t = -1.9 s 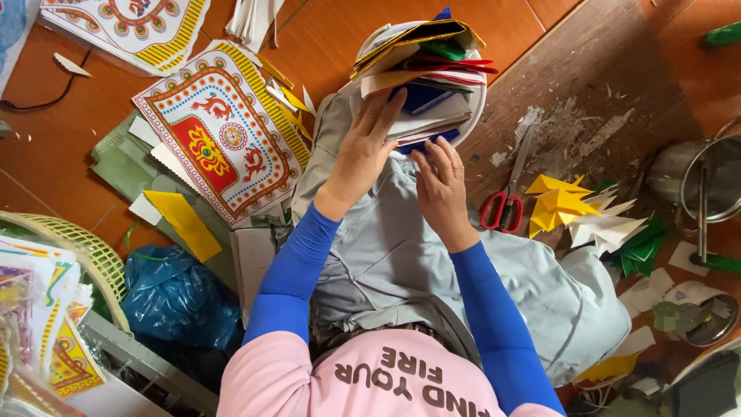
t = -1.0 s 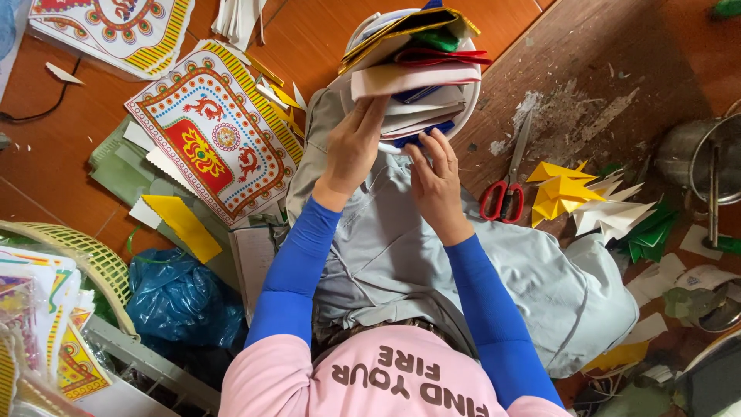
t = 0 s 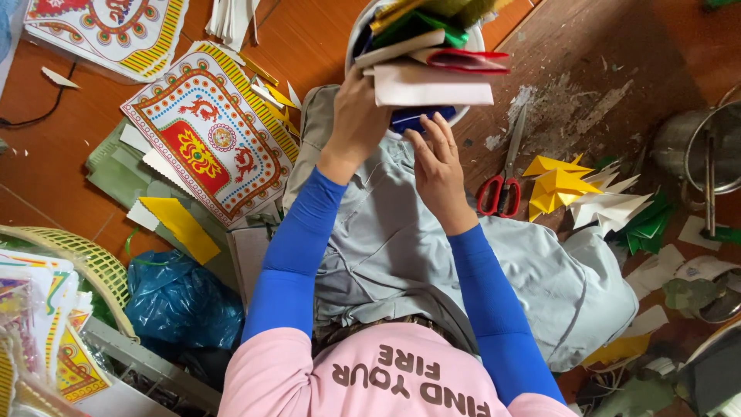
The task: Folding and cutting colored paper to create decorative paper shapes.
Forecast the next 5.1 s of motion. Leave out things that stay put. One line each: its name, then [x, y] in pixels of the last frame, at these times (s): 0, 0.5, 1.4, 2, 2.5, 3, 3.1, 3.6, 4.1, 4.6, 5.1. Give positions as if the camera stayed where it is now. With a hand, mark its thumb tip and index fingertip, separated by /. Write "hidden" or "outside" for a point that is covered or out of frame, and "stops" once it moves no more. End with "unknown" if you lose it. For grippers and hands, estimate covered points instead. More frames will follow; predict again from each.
white bucket of colored paper: [415, 70] [413, 57] [409, 60] [412, 55] [420, 50] [429, 68] stops
yellow paper with pale backing: hidden hidden hidden hidden hidden [459, 74] [469, 86] [471, 193] [450, 224] [434, 186] [399, 217]
left hand: [393, 89]/[401, 72] [391, 51]/[389, 55] [390, 76]/[384, 74] [387, 57]/[386, 50] [371, 66]/[373, 58] [408, 65]/[414, 59] [426, 75]/[428, 70] [426, 190]/[438, 198] [429, 241]/[435, 239] [421, 206]/[420, 193] [402, 188]/[406, 189]
right hand: [419, 150]/[409, 129] [414, 131]/[408, 103] [408, 129]/[405, 110] [410, 127]/[406, 102] [421, 119]/[426, 98] [481, 84]/[484, 83] [497, 86]/[500, 85] [507, 196]/[519, 180] [502, 256]/[510, 249] [501, 206]/[505, 196] [482, 204]/[507, 183]

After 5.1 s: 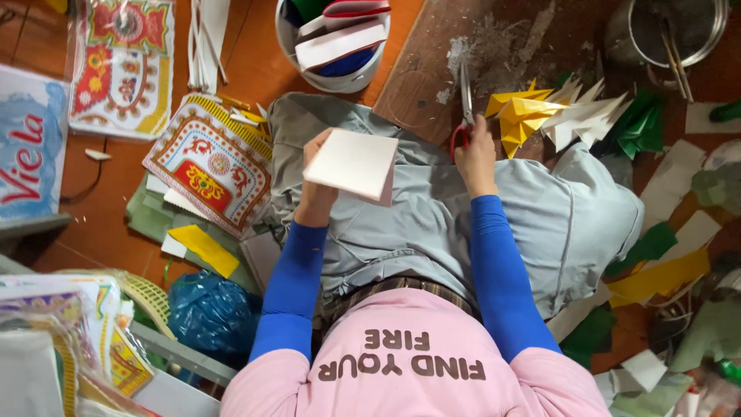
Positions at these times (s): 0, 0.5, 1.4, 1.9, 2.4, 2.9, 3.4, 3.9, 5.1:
red-handled scissors: [468, 116] [433, 197] [405, 239] [405, 238] [410, 238] [409, 241] [414, 221] [433, 206] [446, 195]
yellow paper with pale backing: [353, 166] [347, 138] [380, 179] [379, 178] [379, 179] [379, 183] [396, 175] [402, 182] [407, 182]
left hand: [345, 139]/[350, 139] [329, 141]/[335, 142] [353, 175]/[354, 177] [353, 173]/[358, 174] [356, 160]/[351, 170] [359, 166]/[354, 174] [384, 155]/[378, 165] [345, 120]/[344, 126] [402, 168]/[399, 150]
right hand: [464, 144]/[477, 114] [428, 217]/[424, 207] [404, 257]/[398, 249] [405, 254]/[395, 246] [407, 253]/[401, 248] [404, 256]/[403, 254] [406, 233]/[408, 237] [425, 216]/[421, 225] [439, 200]/[431, 205]

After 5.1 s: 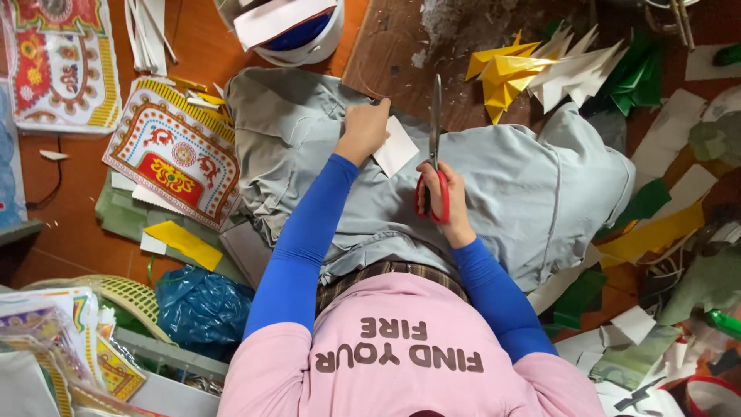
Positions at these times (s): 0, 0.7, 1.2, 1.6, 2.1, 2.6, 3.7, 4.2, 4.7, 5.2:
red-handled scissors: [433, 160] [420, 173] [414, 179] [415, 177] [413, 177] [411, 181] [421, 161] [413, 130] [403, 101] [433, 61]
yellow paper with pale backing: [394, 147] [385, 72] [391, 92] [396, 93] [396, 91] [394, 93] [415, 125] [401, 95] [377, 72] [377, 94]
left hand: [388, 131]/[384, 111] [367, 84]/[359, 61] [374, 102]/[368, 71] [378, 101]/[370, 71] [376, 103]/[369, 68] [376, 105]/[364, 47] [405, 141]/[408, 87] [395, 109]/[397, 58] [378, 78]/[371, 39] [365, 85]/[371, 73]
right hand: [426, 166]/[419, 171] [414, 187]/[404, 173] [407, 191]/[399, 178] [406, 192]/[399, 177] [404, 192]/[399, 178] [399, 189]/[399, 185] [412, 171]/[406, 170] [401, 136]/[404, 154] [389, 97]/[392, 111] [414, 107]/[417, 78]

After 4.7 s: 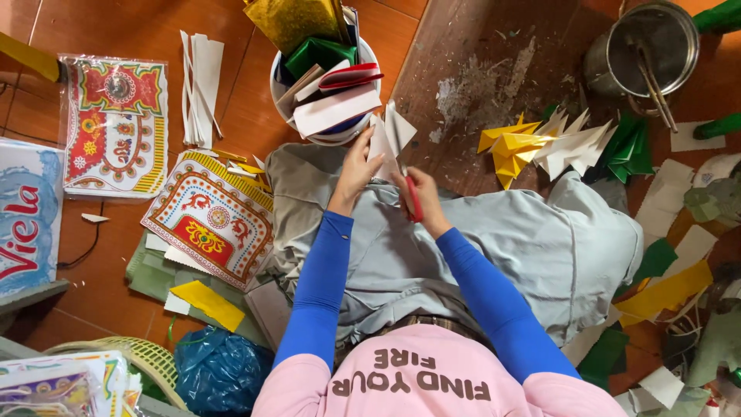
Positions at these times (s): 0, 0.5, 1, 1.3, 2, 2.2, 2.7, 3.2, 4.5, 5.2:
red-handled scissors: [406, 176] [439, 145] stops
yellow paper with pale backing: [383, 153] [384, 170] [389, 187] [395, 188] [392, 195] [393, 192] [415, 174] stops
white triangular paper offcuts: [398, 127] [398, 127] [398, 127] [398, 127] [398, 127] [398, 127] [398, 127] [379, 140] [348, 138] [266, 85]
pale paper triangle: hidden hidden hidden hidden hidden [404, 192] [453, 180] [447, 183] [384, 129] [275, 84]
left hand: [384, 157]/[377, 127] [373, 164]/[378, 154] [376, 183]/[379, 172] [387, 187]/[392, 180] [392, 189]/[395, 180] [382, 184]/[393, 179] [407, 154]/[399, 154] [385, 153]/[363, 127] [388, 176]/[383, 156] [390, 183]/[390, 179]
right hand: [394, 173]/[397, 184] [417, 182]/[418, 158] [488, 359]/[473, 344] [411, 216]/[411, 204] [406, 210]/[412, 205] [410, 206]/[408, 203] [454, 188]/[452, 185] [451, 195]/[451, 185] [403, 132]/[395, 123] [299, 56]/[292, 54]

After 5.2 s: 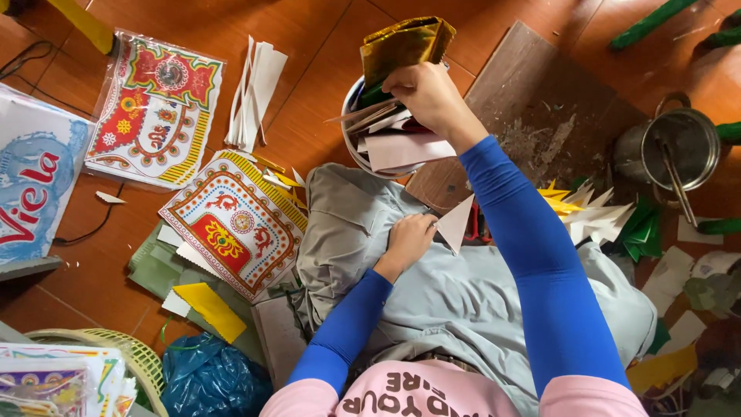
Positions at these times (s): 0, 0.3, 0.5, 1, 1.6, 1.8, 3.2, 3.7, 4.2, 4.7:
yellow paper with pale backing: [455, 222] [455, 222] [455, 222] [468, 223] [477, 213] [477, 217] [493, 234] [476, 243] [476, 264] [484, 289]
white triangular paper offcuts: [368, 111] [378, 121] [399, 123] hidden hidden hidden hidden hidden hidden hidden
pale paper triangle: [368, 111] [378, 121] [399, 123] hidden hidden hidden hidden hidden hidden hidden
left hand: [436, 227]/[435, 222] [435, 230]/[434, 225] [436, 230]/[435, 225] [464, 217]/[460, 209] [486, 215]/[476, 207] [486, 219]/[479, 216] [501, 240]/[498, 234] [476, 224]/[473, 221] [478, 237]/[474, 248] [499, 266]/[502, 238]
right hand: [396, 90]/[387, 86] [398, 94]/[396, 94] [445, 92]/[445, 90] [483, 236]/[482, 234] [479, 240]/[486, 233] [475, 244]/[486, 244] [492, 249]/[501, 250] [494, 281]/[497, 272] [499, 261]/[509, 246] [522, 262]/[524, 244]

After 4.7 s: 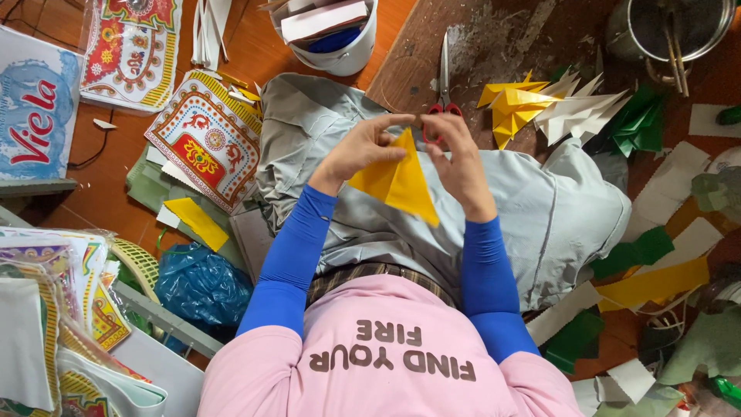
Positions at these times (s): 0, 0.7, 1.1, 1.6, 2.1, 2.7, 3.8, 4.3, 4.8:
yellow paper with pale backing: [398, 180] [403, 131] [398, 137] [397, 135] [396, 137] [397, 149] [388, 190] [395, 182] [397, 178]
left hand: [404, 150]/[412, 123] [400, 146]/[401, 124] [394, 142]/[396, 135] [396, 140]/[397, 138] [396, 140]/[395, 140] [390, 150]/[393, 140] [408, 161]/[415, 161] [407, 155]/[405, 156] [404, 151]/[404, 148]
right hand: [428, 145]/[427, 124] [436, 138]/[436, 136] [435, 137]/[433, 135] [441, 132]/[437, 132] [442, 132]/[436, 133] [443, 148]/[441, 143] [431, 169]/[425, 166] [430, 151]/[422, 132] [425, 132]/[414, 138]

